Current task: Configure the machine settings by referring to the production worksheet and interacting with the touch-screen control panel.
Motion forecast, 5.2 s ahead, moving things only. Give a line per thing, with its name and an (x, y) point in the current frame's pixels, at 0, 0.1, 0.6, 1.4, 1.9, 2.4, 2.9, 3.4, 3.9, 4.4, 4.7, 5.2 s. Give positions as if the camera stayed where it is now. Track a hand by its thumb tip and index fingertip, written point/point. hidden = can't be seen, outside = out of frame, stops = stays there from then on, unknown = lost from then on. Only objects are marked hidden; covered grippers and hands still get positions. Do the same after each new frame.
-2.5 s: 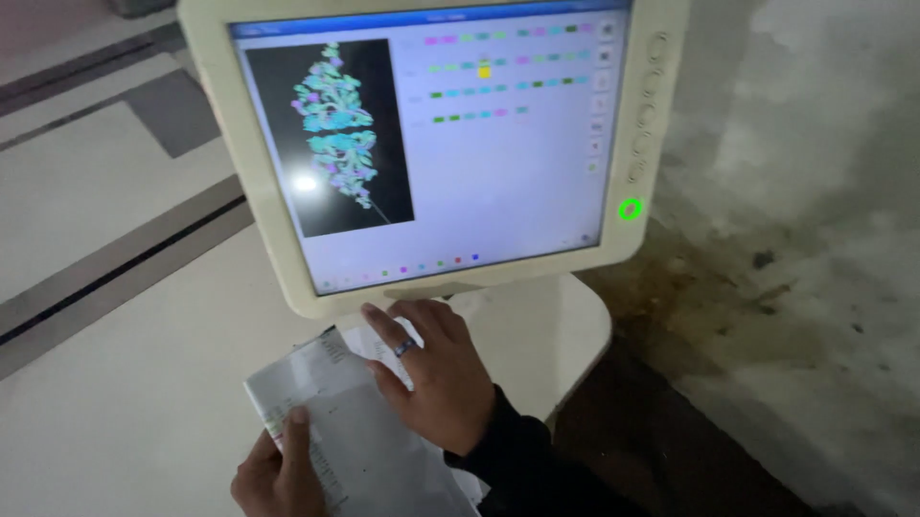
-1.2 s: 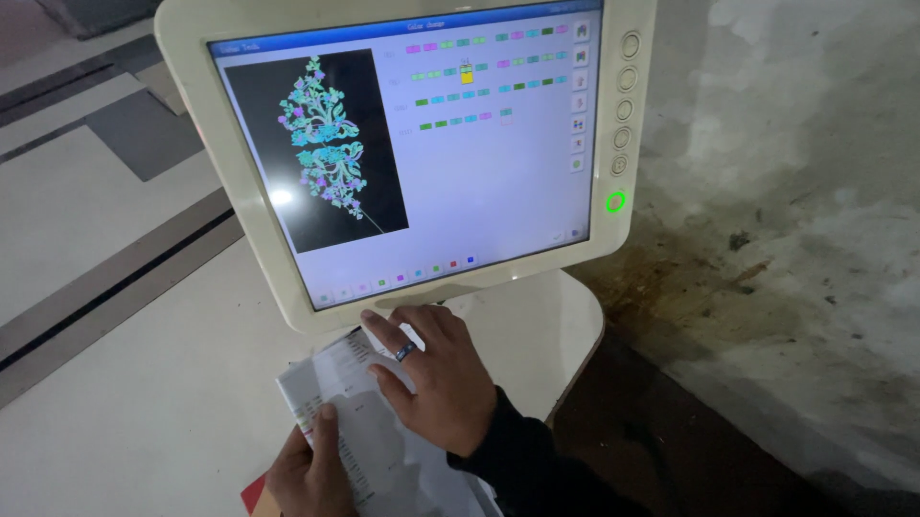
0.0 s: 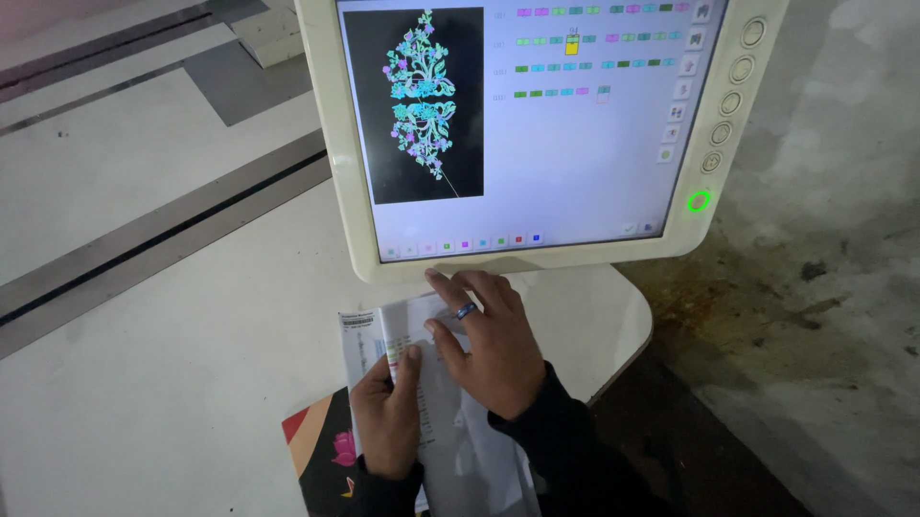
folded white production worksheet: (454, 416) (454, 417) (450, 416) (434, 399) (432, 399) (436, 403) (464, 408) (453, 403) (433, 396) (437, 395) (439, 388) (441, 399)
left hand: (411, 351)/(429, 351) (411, 350)/(429, 357) (396, 353)/(422, 368) (378, 351)/(403, 378) (369, 352)/(400, 367) (364, 349)/(405, 326) (411, 360)/(448, 334) (418, 352)/(434, 349) (366, 341)/(392, 359) (362, 334)/(383, 354) (396, 355)/(410, 360) (358, 339)/(376, 348)
right hand: (431, 322)/(431, 275) (431, 323)/(432, 276) (432, 324)/(431, 276) (433, 361)/(456, 309) (434, 362)/(463, 310) (424, 385)/(418, 360) (460, 360)/(439, 336) (456, 341)/(444, 321) (463, 416)/(455, 383) (494, 436)/(487, 422) (489, 425)/(479, 413) (494, 445)/(483, 421)

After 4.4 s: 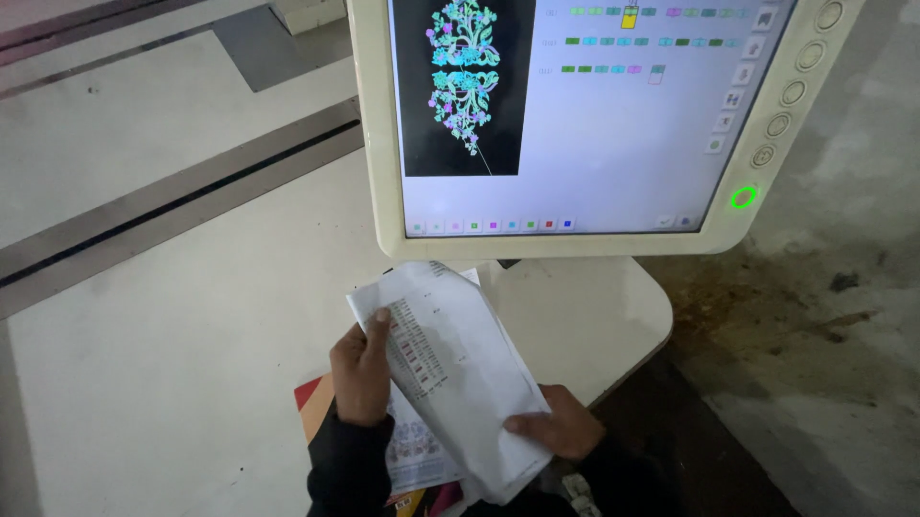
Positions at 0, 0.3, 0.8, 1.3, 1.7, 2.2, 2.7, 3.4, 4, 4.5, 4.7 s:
left hand: (383, 311)/(402, 332) (416, 334)/(428, 341) (379, 316)/(396, 326) (388, 347)/(379, 300) (431, 385)/(408, 320) (408, 328)/(417, 334) (399, 329)/(419, 337) (426, 330)/(439, 332) (421, 321)/(436, 331) stops
right hand: (507, 423)/(500, 408) (503, 412)/(492, 399) (507, 431)/(496, 407) (513, 429)/(499, 409) (517, 426)/(508, 417) (504, 447)/(490, 427) (493, 372)/(507, 321) (436, 373)/(431, 345) (443, 302)/(448, 252) (460, 282)/(459, 249) (461, 285)/(460, 250)

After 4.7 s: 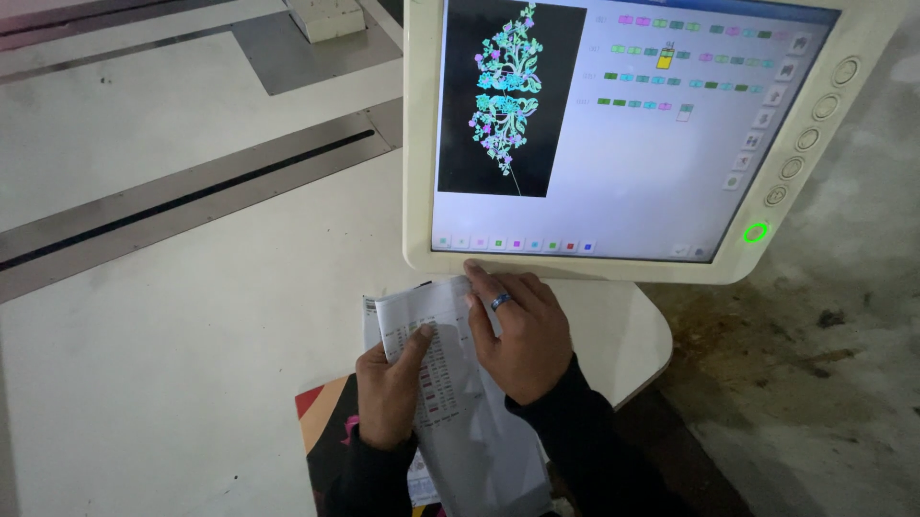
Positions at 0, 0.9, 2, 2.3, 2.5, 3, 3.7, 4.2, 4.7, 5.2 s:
folded white production worksheet: (460, 405) (460, 404) (458, 403) (457, 403) (457, 403) (457, 403) (456, 403) (458, 402) (455, 402) (439, 394)
left hand: (426, 329)/(438, 336) (425, 329)/(438, 337) (431, 334)/(437, 335) (429, 333)/(434, 335) (429, 334)/(436, 340) (428, 334)/(433, 336) (428, 332)/(433, 337) (431, 337)/(434, 334) (428, 336)/(432, 335) (404, 333)/(409, 341)
right hand: (471, 296)/(472, 263) (470, 295)/(477, 254) (462, 319)/(472, 272) (462, 322)/(471, 274) (463, 321)/(472, 276) (464, 312)/(472, 266) (462, 316)/(470, 272) (458, 316)/(468, 269) (457, 318)/(470, 267) (464, 314)/(471, 268)

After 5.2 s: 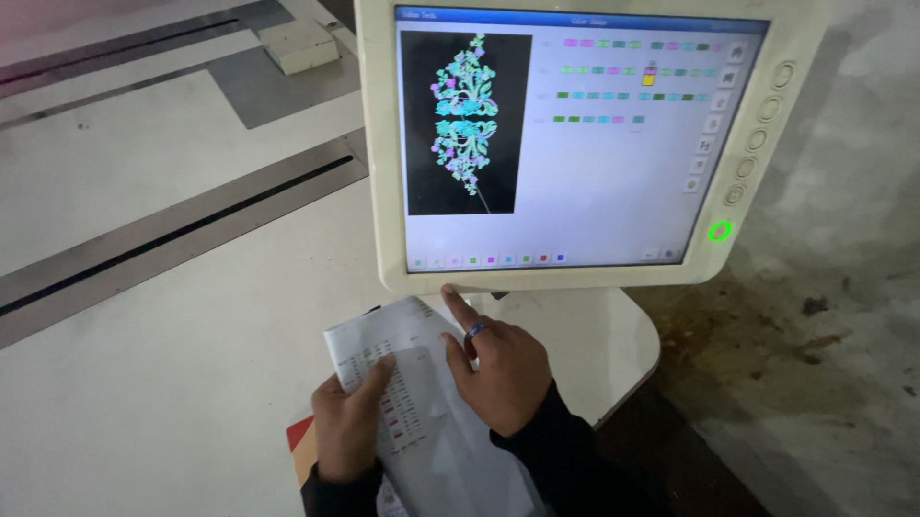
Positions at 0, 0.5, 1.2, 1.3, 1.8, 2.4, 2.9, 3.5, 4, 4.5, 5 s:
right hand: (447, 336)/(450, 290) (464, 334)/(449, 288) (431, 313)/(424, 264) (435, 317)/(424, 269) (458, 336)/(454, 291) (456, 335)/(454, 291) (464, 321)/(472, 277) stops

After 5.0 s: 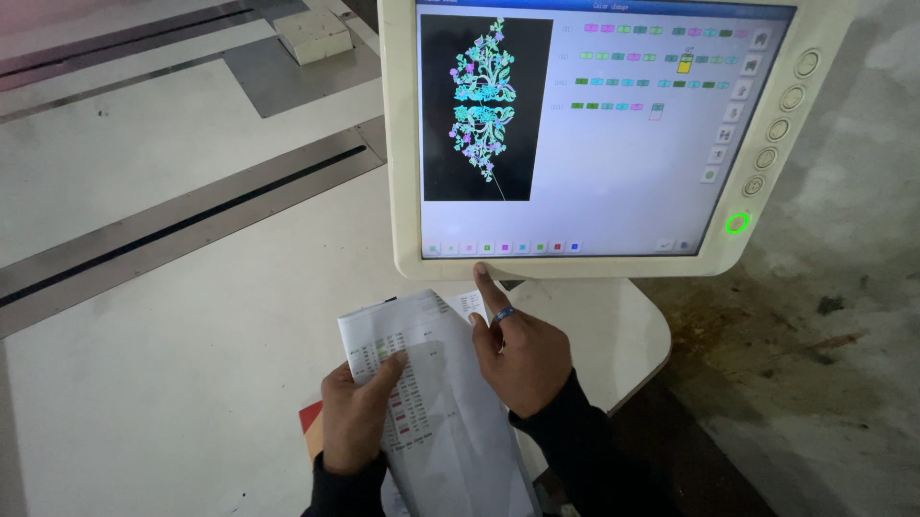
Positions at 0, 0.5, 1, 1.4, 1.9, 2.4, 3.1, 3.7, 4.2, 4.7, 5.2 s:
right hand: (476, 318)/(486, 271) (477, 318)/(486, 268) (476, 319)/(487, 267) (477, 319)/(486, 270) (462, 315)/(463, 281) (463, 296)/(465, 256) (468, 312)/(468, 274) (461, 320)/(470, 275) (461, 321)/(470, 276) (479, 302)/(488, 264) (530, 286)/(531, 257)

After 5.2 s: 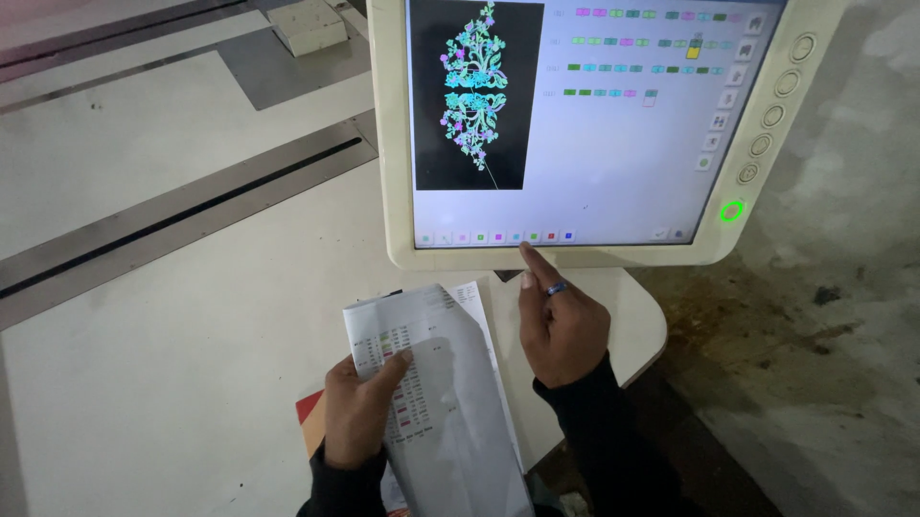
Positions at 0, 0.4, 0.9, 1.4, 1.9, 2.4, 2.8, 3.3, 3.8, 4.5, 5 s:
right hand: (529, 278)/(530, 249) (515, 286)/(513, 256) (497, 303)/(498, 266) (489, 313)/(497, 269) (485, 313)/(498, 270) (478, 287)/(483, 247) (476, 309)/(483, 267) (478, 310)/(484, 268) (487, 302)/(493, 271) stops

